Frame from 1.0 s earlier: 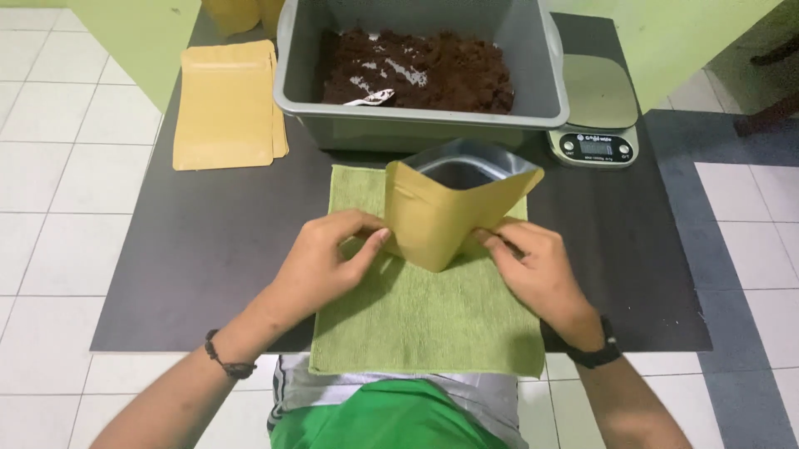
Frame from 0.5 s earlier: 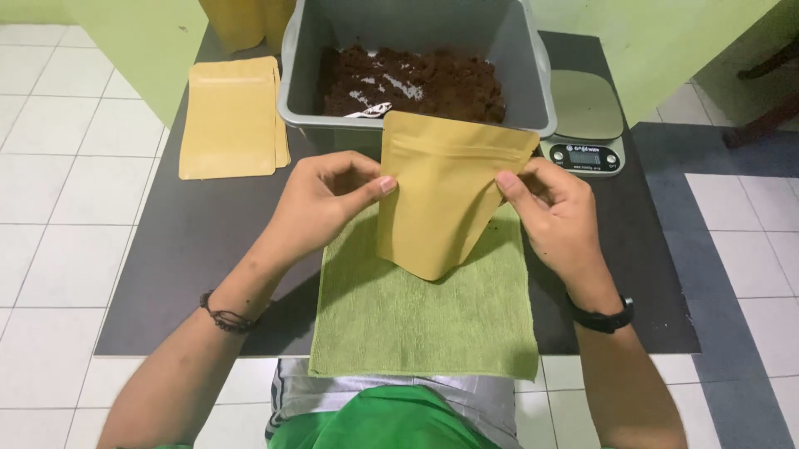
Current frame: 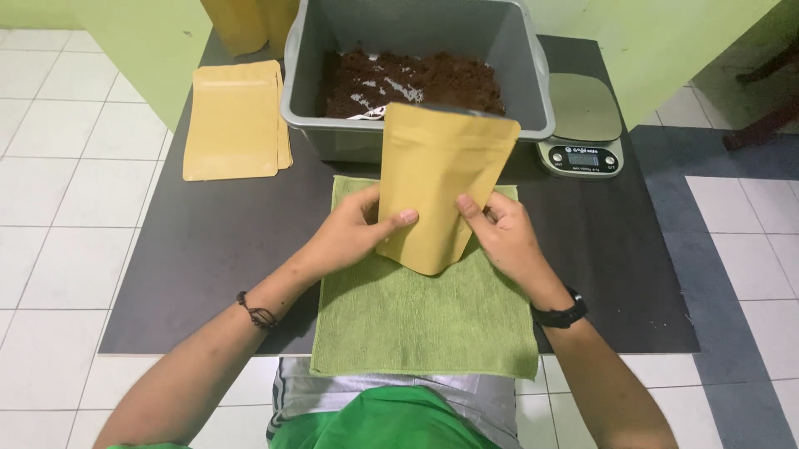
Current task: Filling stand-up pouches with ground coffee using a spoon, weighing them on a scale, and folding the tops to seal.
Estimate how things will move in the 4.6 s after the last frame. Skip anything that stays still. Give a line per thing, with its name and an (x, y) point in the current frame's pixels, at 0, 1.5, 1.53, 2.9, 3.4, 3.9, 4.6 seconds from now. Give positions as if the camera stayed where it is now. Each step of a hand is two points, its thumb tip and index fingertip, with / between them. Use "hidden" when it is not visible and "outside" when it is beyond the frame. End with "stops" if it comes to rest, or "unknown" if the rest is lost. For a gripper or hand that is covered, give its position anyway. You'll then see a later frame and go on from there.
filled kraft stand-up pouch: (439, 187) (439, 224) (439, 225) (434, 233) (432, 234) (441, 238) (441, 222)
left hand: (418, 214)/(416, 195) (426, 207)/(429, 192) (423, 208)/(428, 193) (437, 199)/(443, 185) (439, 205)/(440, 187) (497, 188)/(468, 190) (386, 186)/(381, 184)
right hand: (455, 190)/(444, 206) (495, 190)/(467, 186) (498, 187)/(468, 180) (456, 199)/(454, 191) (487, 195)/(485, 196) (497, 185)/(499, 185) (478, 191)/(479, 176)

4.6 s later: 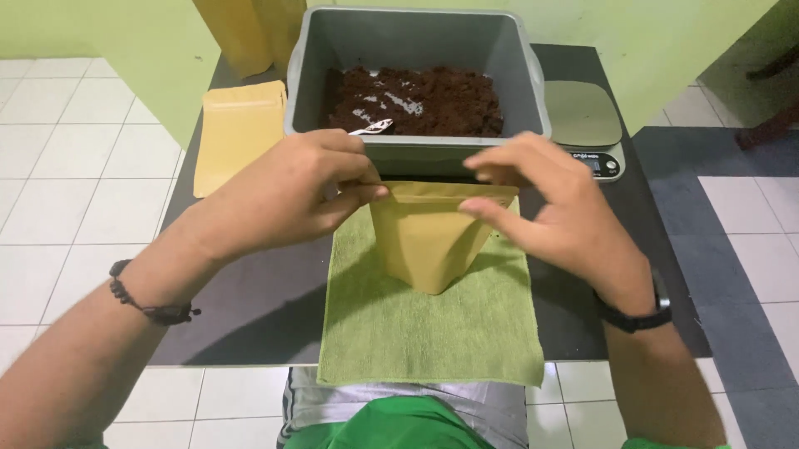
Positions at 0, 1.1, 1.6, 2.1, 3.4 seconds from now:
filled kraft stand-up pouch: (436, 233) (392, 223) (393, 224) (395, 232) (52, 92)
left hand: (382, 200)/(377, 198) (369, 212)/(363, 174) (371, 203)/(372, 168) (355, 239)/(366, 221) (11, 89)/(20, 84)
right hand: (468, 203)/(469, 188) (452, 188)/(446, 181) (467, 181)/(463, 176) (447, 224)/(435, 205) (205, 182)/(212, 146)

